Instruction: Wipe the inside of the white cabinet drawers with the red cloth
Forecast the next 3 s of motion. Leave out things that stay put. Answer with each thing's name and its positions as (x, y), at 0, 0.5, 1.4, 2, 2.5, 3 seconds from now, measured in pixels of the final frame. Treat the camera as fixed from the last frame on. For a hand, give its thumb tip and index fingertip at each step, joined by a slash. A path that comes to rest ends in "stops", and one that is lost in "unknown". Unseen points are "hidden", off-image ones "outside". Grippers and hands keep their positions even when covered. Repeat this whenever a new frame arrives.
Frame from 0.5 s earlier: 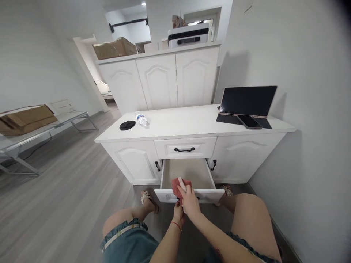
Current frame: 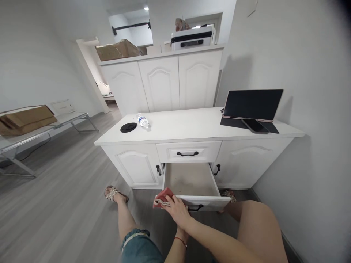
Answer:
red patterned cloth: (163, 199) (189, 202) (212, 208) (180, 209) (168, 204) (192, 201)
right hand: (167, 207)/(160, 202) (189, 212)/(182, 209) (208, 207)/(214, 205) (180, 205)/(180, 210) (171, 201)/(172, 201) (195, 198)/(197, 196)

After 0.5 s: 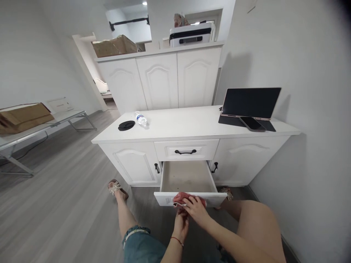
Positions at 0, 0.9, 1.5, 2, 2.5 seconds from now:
red patterned cloth: (186, 199) (210, 205) (178, 206) (166, 202) (190, 199)
left hand: (187, 208)/(183, 203) (187, 199)/(183, 203) (181, 206)/(179, 206) unknown
right hand: (187, 209)/(180, 206) (206, 204)/(212, 203) (178, 202)/(178, 208) (169, 199)/(170, 199) (192, 195)/(195, 194)

